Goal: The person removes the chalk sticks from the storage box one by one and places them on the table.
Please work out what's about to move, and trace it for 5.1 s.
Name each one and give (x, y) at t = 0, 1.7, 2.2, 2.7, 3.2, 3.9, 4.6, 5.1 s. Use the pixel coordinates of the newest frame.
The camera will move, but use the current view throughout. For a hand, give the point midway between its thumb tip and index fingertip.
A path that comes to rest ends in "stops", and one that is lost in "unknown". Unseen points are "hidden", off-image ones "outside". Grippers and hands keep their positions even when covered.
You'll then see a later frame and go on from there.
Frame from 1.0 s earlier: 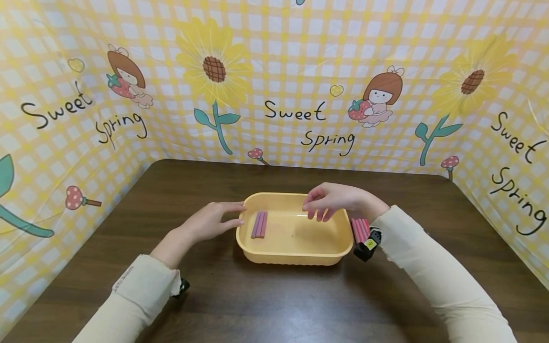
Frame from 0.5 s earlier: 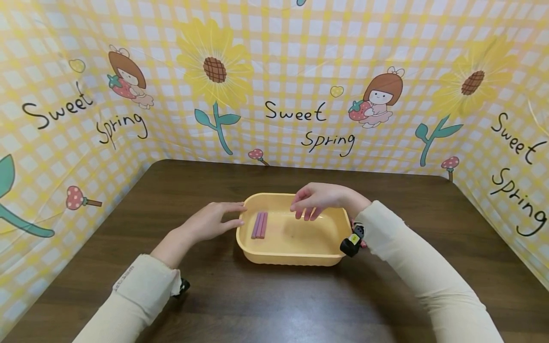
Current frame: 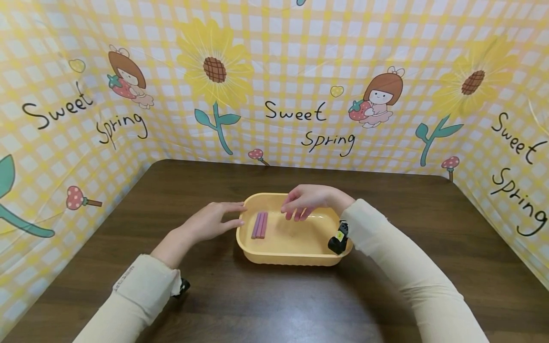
pink chalk stick: (264, 226) (264, 226) (264, 226) (266, 226) (271, 223) (284, 214) (297, 210) (308, 209)
right hand: (274, 211) (257, 226) (257, 226) (259, 226) (264, 222) (275, 215) (289, 212) (299, 211)

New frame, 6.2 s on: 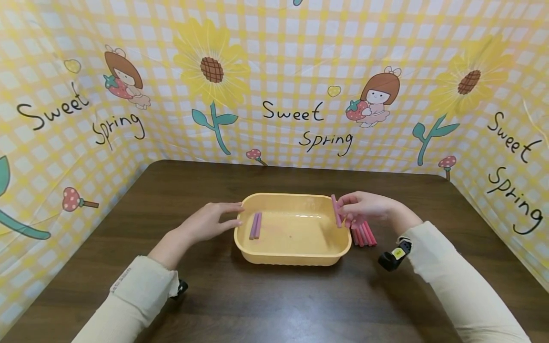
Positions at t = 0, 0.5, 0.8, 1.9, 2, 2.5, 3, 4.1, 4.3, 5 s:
pink chalk stick: (336, 212) (353, 213) (360, 214) (374, 221) (374, 224) (374, 229) stops
right hand: (327, 213) (343, 215) (350, 216) (364, 222) (365, 224) (364, 229) (365, 230) (352, 209) (345, 207) (314, 202)

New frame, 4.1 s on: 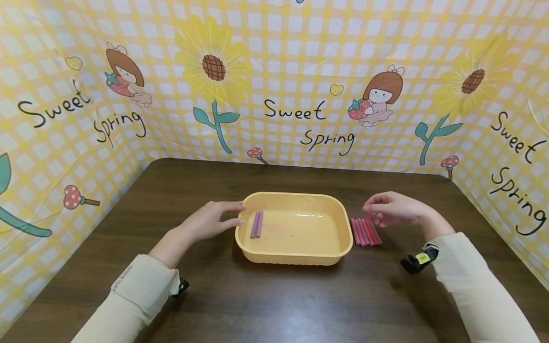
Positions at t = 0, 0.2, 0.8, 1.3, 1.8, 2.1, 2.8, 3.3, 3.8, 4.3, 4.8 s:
right hand: (354, 209) (347, 206) (316, 201) (294, 204) (276, 208) (269, 211) (260, 221) (255, 223) stops

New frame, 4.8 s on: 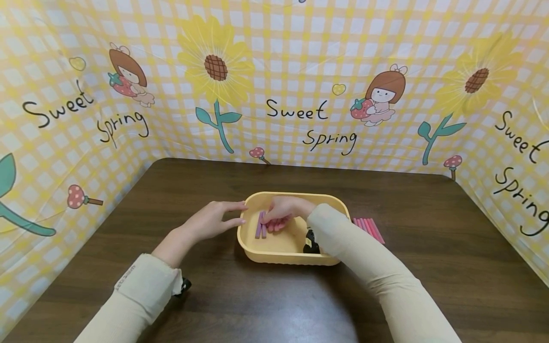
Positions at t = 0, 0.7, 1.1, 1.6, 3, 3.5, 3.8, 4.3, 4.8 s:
light purple chalk stick: (263, 225) (272, 221) (280, 213) (288, 209) (315, 209) (327, 210) (334, 211) (344, 211) (356, 213)
right hand: (256, 224) (265, 219) (271, 213) (278, 208) (305, 207) (317, 208) (323, 209) (333, 210) (344, 212)

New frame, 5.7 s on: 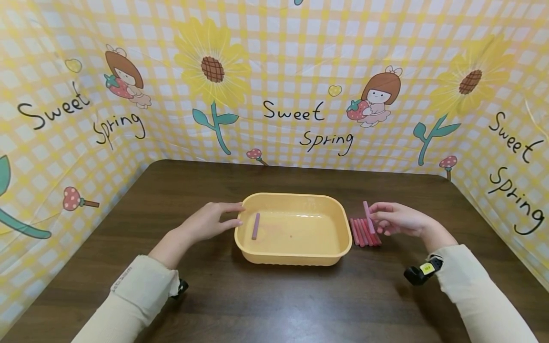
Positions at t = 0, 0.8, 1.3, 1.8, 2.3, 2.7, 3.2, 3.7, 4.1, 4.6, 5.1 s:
light purple chalk stick: (370, 217) (380, 223) (380, 229) stops
right hand: (357, 215) (369, 220) (369, 226) (367, 228) (368, 224) (356, 212) (326, 206) (301, 205) (287, 206) (274, 212) (262, 218)

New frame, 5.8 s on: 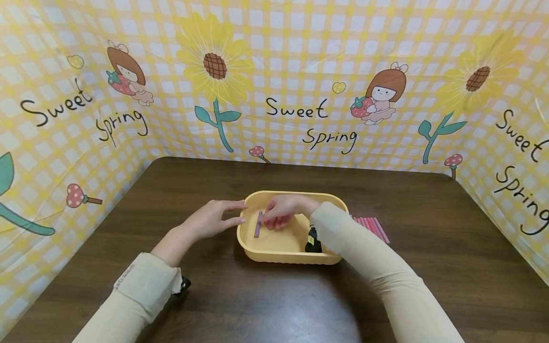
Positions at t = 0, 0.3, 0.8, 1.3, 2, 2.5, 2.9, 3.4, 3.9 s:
purple chalk stick: (258, 224) (258, 224) (258, 224) (261, 224) (272, 218) (280, 211) (287, 207) (300, 203) (312, 204)
right hand: (255, 222) (253, 222) (252, 225) (253, 223) (263, 216) (272, 210) (277, 207) (290, 203) (303, 205)

